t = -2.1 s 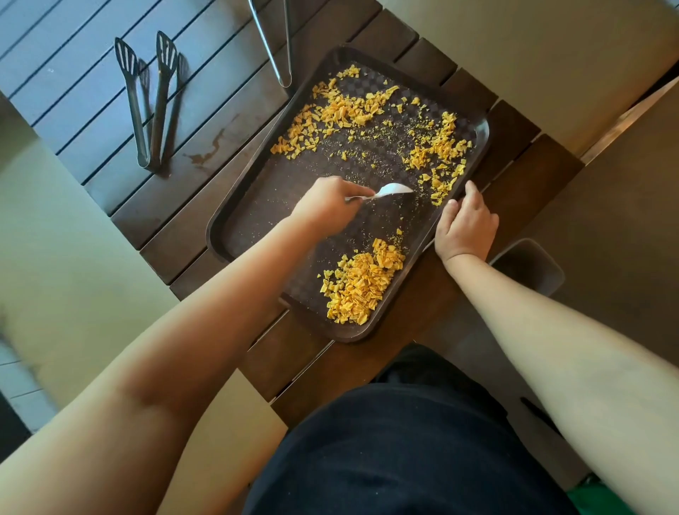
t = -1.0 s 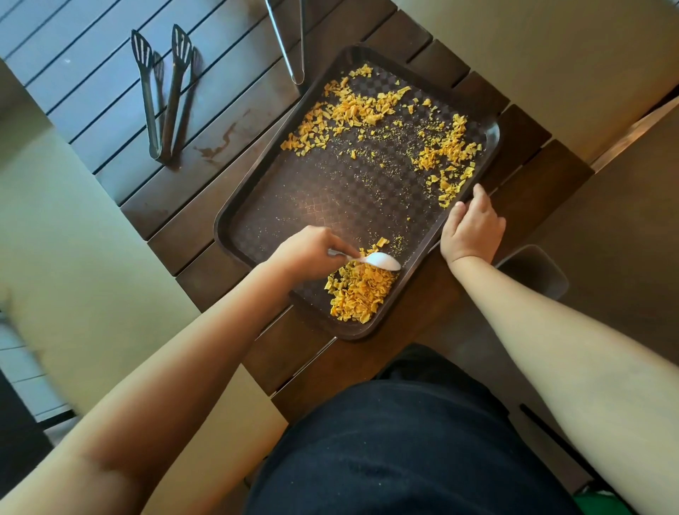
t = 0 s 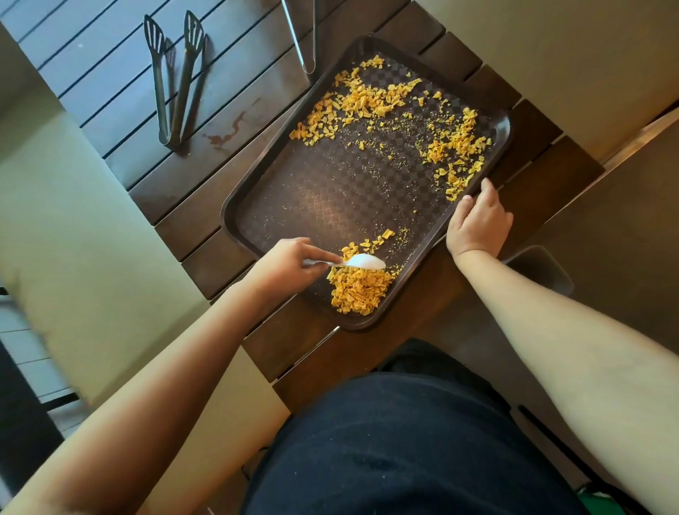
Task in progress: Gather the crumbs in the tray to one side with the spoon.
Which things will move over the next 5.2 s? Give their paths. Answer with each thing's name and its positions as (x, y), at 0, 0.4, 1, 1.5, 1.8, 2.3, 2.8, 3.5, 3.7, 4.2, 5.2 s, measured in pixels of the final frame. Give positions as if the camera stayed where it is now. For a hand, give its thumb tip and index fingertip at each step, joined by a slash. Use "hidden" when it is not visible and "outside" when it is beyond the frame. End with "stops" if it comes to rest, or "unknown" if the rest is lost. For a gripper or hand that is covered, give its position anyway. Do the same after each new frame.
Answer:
white plastic spoon: (355, 262) (349, 279) (374, 223) (399, 210) (372, 262) (401, 147) (434, 179) (462, 152) (460, 168) (426, 159) (383, 162)
left hand: (327, 263)/(343, 257) (320, 276)/(336, 268) (348, 237)/(364, 229) (372, 214)/(386, 208) (344, 255)/(361, 252) (378, 170)/(388, 156) (410, 173)/(425, 169) (435, 159)/(445, 150) (436, 173)/(445, 167) (407, 178)/(417, 168) (362, 185)/(365, 177)
right hand: (471, 194)/(488, 179) (470, 194)/(487, 180) (470, 194)/(487, 180) (470, 194)/(487, 179) (471, 193)/(488, 179) (510, 136)/(527, 116) (507, 112)/(497, 102) (514, 107)/(499, 97) (514, 109)/(499, 97) (503, 125)/(505, 100) (501, 133)/(507, 102)

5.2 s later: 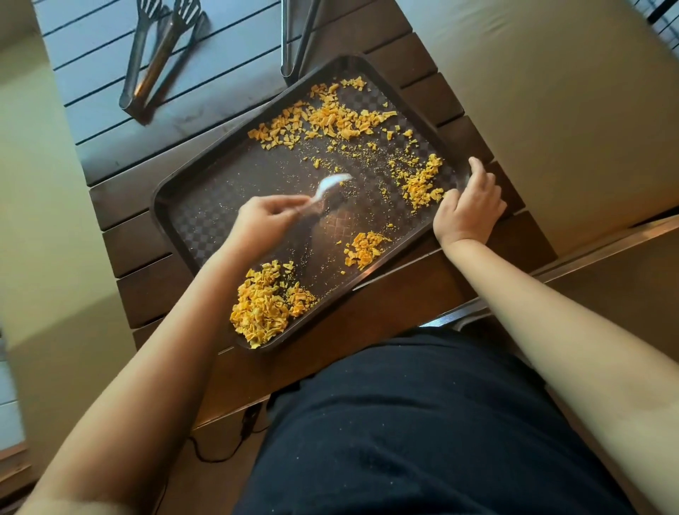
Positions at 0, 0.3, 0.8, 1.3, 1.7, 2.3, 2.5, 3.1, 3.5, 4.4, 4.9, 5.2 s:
white plastic spoon: (325, 186) (325, 179) (365, 177) (351, 199) (294, 182) (352, 208) (364, 235) (368, 236) (365, 229) (328, 255) (338, 257) (341, 226)
left hand: (295, 204)/(303, 197) (309, 202)/(313, 195) (338, 201)/(348, 196) (324, 217)/(336, 211) (273, 207)/(282, 196) (317, 212)/(339, 209) (331, 229)/(354, 232) (339, 234)/(355, 234) (339, 225)/(353, 220) (297, 244)/(316, 244) (302, 252)/(323, 254) (314, 239)/(325, 235)
right hand: (460, 190)/(475, 159) (460, 189)/(475, 159) (461, 188)/(475, 159) (439, 210)/(477, 192) (433, 220)/(468, 204) (434, 221)/(470, 203) (435, 221)/(470, 202) (431, 219)/(466, 201) (430, 217)/(464, 197) stops

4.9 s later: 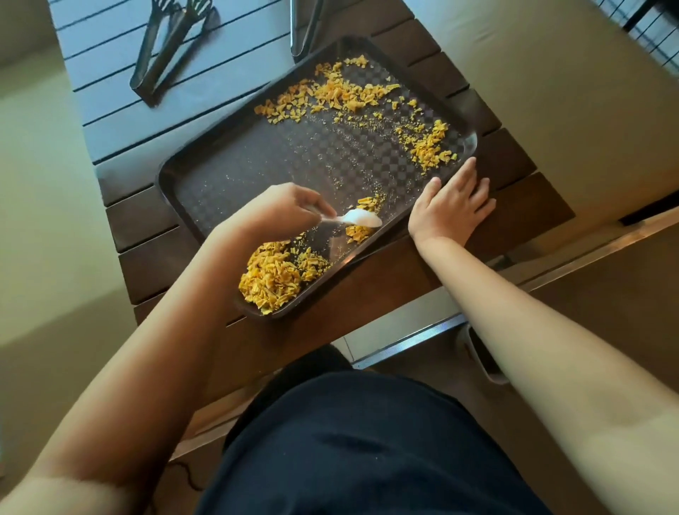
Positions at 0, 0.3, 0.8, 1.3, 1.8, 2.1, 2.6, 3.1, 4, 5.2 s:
white plastic spoon: (353, 218) (355, 187) (366, 197) (355, 210) (343, 196) (327, 213) (352, 198) (332, 224) (316, 226) (358, 121)
pile of yellow crumbs: (278, 275) (278, 275) (278, 275) (278, 275) (278, 275) (278, 275) (278, 275) (282, 268) (272, 273) (331, 263)
left hand: (316, 214)/(337, 215) (328, 201)/(338, 198) (333, 201)/(351, 202) (318, 204)/(340, 207) (304, 193)/(328, 193) (291, 222)/(311, 223) (318, 205)/(339, 203) (295, 225)/(315, 226) (282, 224)/(300, 226) (330, 149)/(344, 130)
right hand: (438, 179)/(475, 160) (439, 178)/(476, 159) (441, 178)/(476, 159) (441, 177)/(476, 158) (441, 178)/(476, 158) (441, 177)/(476, 158) (441, 178)/(476, 158) (441, 177)/(476, 158) (442, 176)/(477, 158) (470, 148)/(483, 128)

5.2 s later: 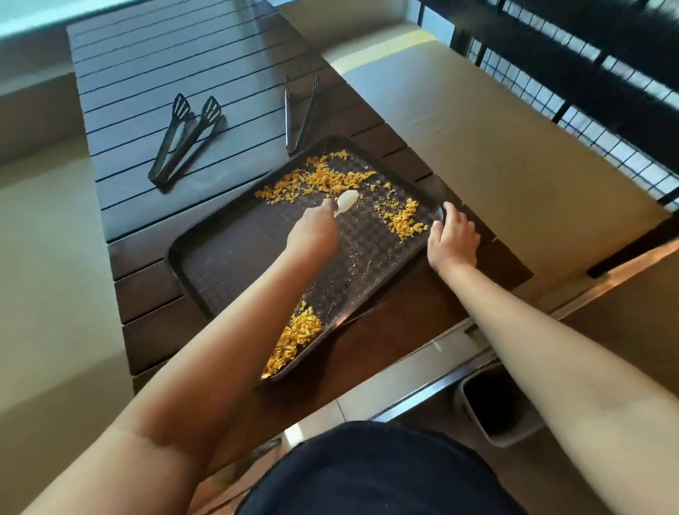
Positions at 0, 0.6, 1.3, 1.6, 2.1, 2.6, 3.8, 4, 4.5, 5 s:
white plastic spoon: (345, 203) (371, 183) (381, 192) (388, 212) (385, 201) (408, 229) (406, 236) (402, 208) (379, 230) (382, 246)
left hand: (322, 225)/(333, 209) (345, 200)/(360, 183) (362, 212)/(372, 196) (372, 231)/(377, 217) (369, 221)/(376, 205) (385, 228)/(400, 225) (376, 240)/(396, 243) (376, 215)/(391, 214) (359, 231)/(368, 231) (358, 248)/(370, 246)

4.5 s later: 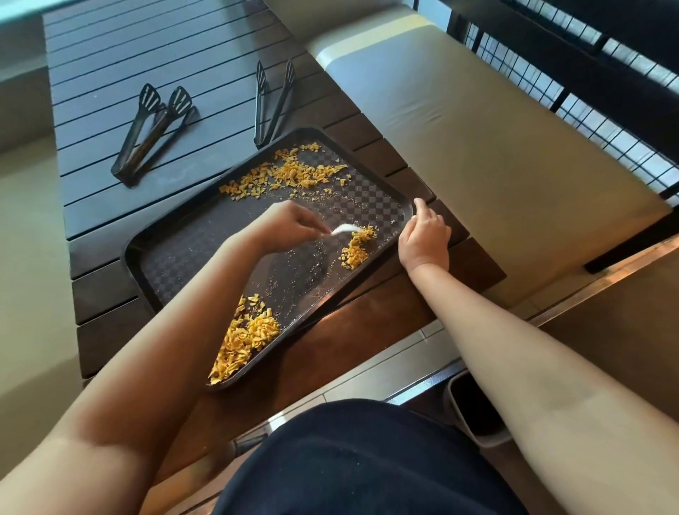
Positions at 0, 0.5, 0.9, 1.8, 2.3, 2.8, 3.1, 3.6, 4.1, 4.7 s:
white plastic spoon: (342, 229) (343, 246) (342, 231) (380, 216) (375, 228) (350, 228) (379, 221) (365, 214) (326, 245) (310, 259)
left hand: (320, 230)/(330, 230) (318, 248)/(331, 246) (320, 245)/(331, 241) (357, 223)/(368, 221) (353, 232)/(362, 229) (324, 217)/(341, 217) (350, 214)/(368, 210) (336, 212)/(356, 213) (292, 244)/(313, 245) (278, 260)/(296, 260)

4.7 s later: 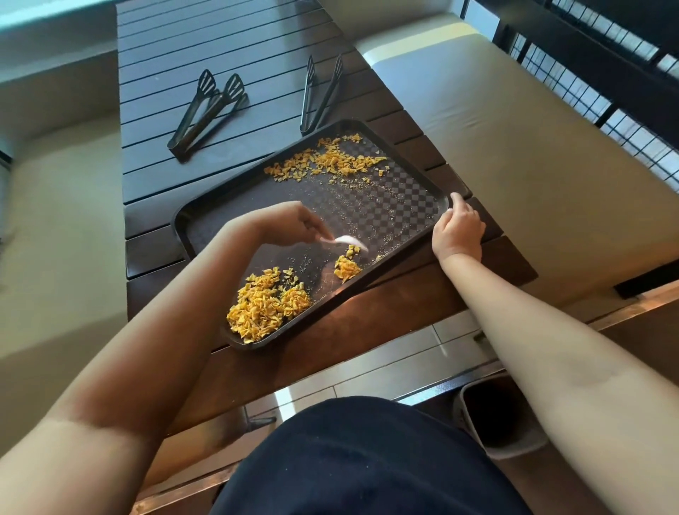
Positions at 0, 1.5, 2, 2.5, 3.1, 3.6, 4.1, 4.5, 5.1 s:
white plastic spoon: (345, 240) (339, 228) (311, 244) (314, 272) (300, 281) (307, 282) (297, 282) (312, 278) (307, 275)
left hand: (315, 238)/(332, 239) (313, 236)/(327, 235) (282, 248)/(299, 246) (281, 268)/(299, 264) (271, 266)/(290, 266) (274, 278)/(294, 280) (265, 281)/(281, 280) (280, 278)/(296, 276) (277, 275)/(293, 273)
right hand: (454, 209)/(455, 192) (417, 238)/(450, 220) stops

